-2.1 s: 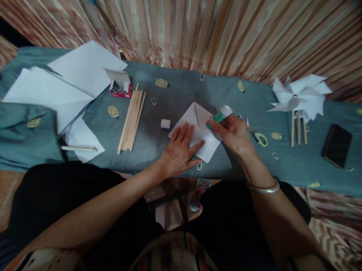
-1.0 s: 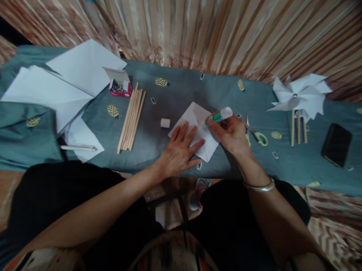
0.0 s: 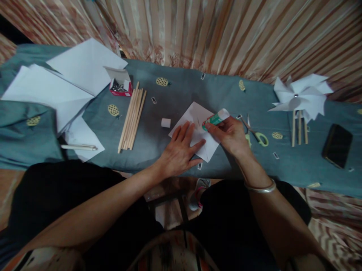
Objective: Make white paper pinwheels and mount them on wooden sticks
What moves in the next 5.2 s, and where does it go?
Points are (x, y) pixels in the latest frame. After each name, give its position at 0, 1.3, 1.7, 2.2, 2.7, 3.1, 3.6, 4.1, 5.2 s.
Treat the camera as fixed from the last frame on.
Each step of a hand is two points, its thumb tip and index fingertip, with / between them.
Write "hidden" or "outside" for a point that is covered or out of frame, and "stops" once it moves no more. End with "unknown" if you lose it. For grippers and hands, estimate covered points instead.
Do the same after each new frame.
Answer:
green and white glue stick: (216, 119) hidden (220, 119) (234, 110) (213, 121) (197, 126) (195, 128) (194, 130) (168, 121)
white glue stick cap: (166, 123) (166, 123) (166, 123) (166, 123) (165, 125) (170, 130) (172, 131) (173, 133) (153, 124)
left hand: (204, 163)/(206, 142) (204, 163)/(206, 142) (204, 163)/(205, 142) (204, 164)/(206, 140) (165, 131)/(170, 121) (174, 137)/(174, 126) (176, 138)/(176, 126) (177, 139)/(178, 129) (197, 157)/(201, 152)

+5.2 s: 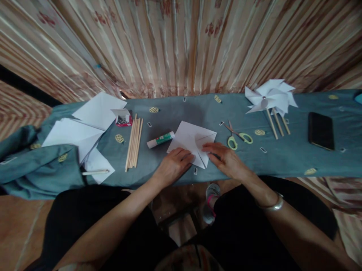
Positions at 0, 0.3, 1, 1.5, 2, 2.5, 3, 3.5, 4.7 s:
left hand: (191, 164)/(195, 160) (190, 160)/(192, 159) (189, 158)/(194, 154) (188, 157)/(194, 153) stops
right hand: (209, 155)/(200, 151) (210, 157)/(201, 152) (197, 149)/(196, 150) (197, 147)/(196, 149) (203, 145)/(201, 145) (201, 147)/(197, 146) (204, 152)/(192, 146) (203, 152)/(191, 145) (211, 136)/(209, 127)

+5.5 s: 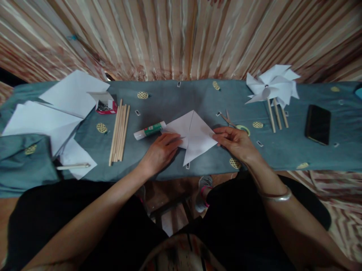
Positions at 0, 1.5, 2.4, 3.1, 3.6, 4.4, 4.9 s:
left hand: (178, 148)/(184, 143) (186, 166)/(190, 161) (186, 167)/(191, 162) stops
right hand: (212, 137)/(212, 134) (213, 151)/(203, 148) (196, 145)/(195, 147) (196, 145)/(196, 147) (196, 144)/(195, 147) (196, 145)/(189, 143) (197, 150)/(184, 144)

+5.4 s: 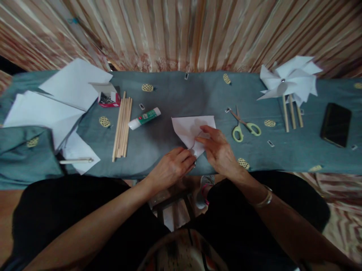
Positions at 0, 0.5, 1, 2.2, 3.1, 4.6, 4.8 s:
white paper square with diagonal cuts (pinwheel): (193, 135) (195, 136) (197, 138) (194, 143) (193, 140) (189, 139) (189, 139)
left hand: (194, 165)/(194, 160) (191, 165)/(194, 160) (176, 153)/(178, 152) (188, 167)/(190, 161) (187, 166)/(189, 161) stops
right hand: (207, 145)/(194, 139) (205, 124)/(199, 112) (214, 123)/(211, 114) (214, 150)/(216, 148) (209, 153)/(206, 151) (193, 144)/(193, 148) (194, 144)/(193, 147)

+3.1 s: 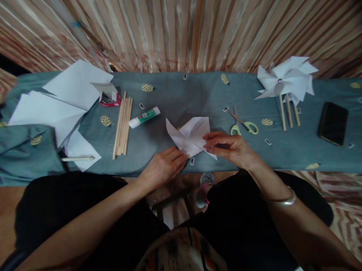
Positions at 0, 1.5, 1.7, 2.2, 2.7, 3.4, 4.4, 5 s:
right hand: (207, 151)/(204, 148) (192, 142)/(192, 146) (193, 142)/(192, 145) (193, 143)/(192, 145) (193, 143)/(186, 143) (193, 149)/(184, 143) (202, 142)/(191, 134) (207, 123)/(203, 114)

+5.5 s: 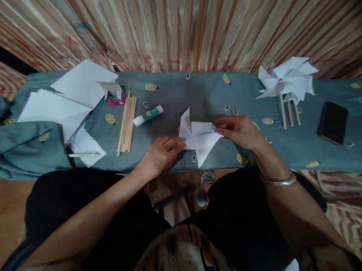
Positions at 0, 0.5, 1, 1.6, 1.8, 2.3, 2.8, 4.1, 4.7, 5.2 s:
left hand: (178, 151)/(184, 146) (173, 144)/(180, 140) (181, 140)/(183, 138) (183, 136)/(184, 134) (184, 136)/(185, 134) (183, 136)/(185, 130) (184, 136)/(186, 129) (192, 145)/(194, 141) (192, 148)/(194, 142) (192, 148)/(193, 141)
right hand: (215, 130)/(213, 126) (215, 140)/(214, 139) (219, 131)/(218, 129) (206, 144)/(201, 143) (203, 148)/(196, 143) (202, 146)/(195, 139) (201, 146)/(194, 136) (212, 140)/(205, 137) (221, 146)/(215, 143) (214, 148)/(209, 144)

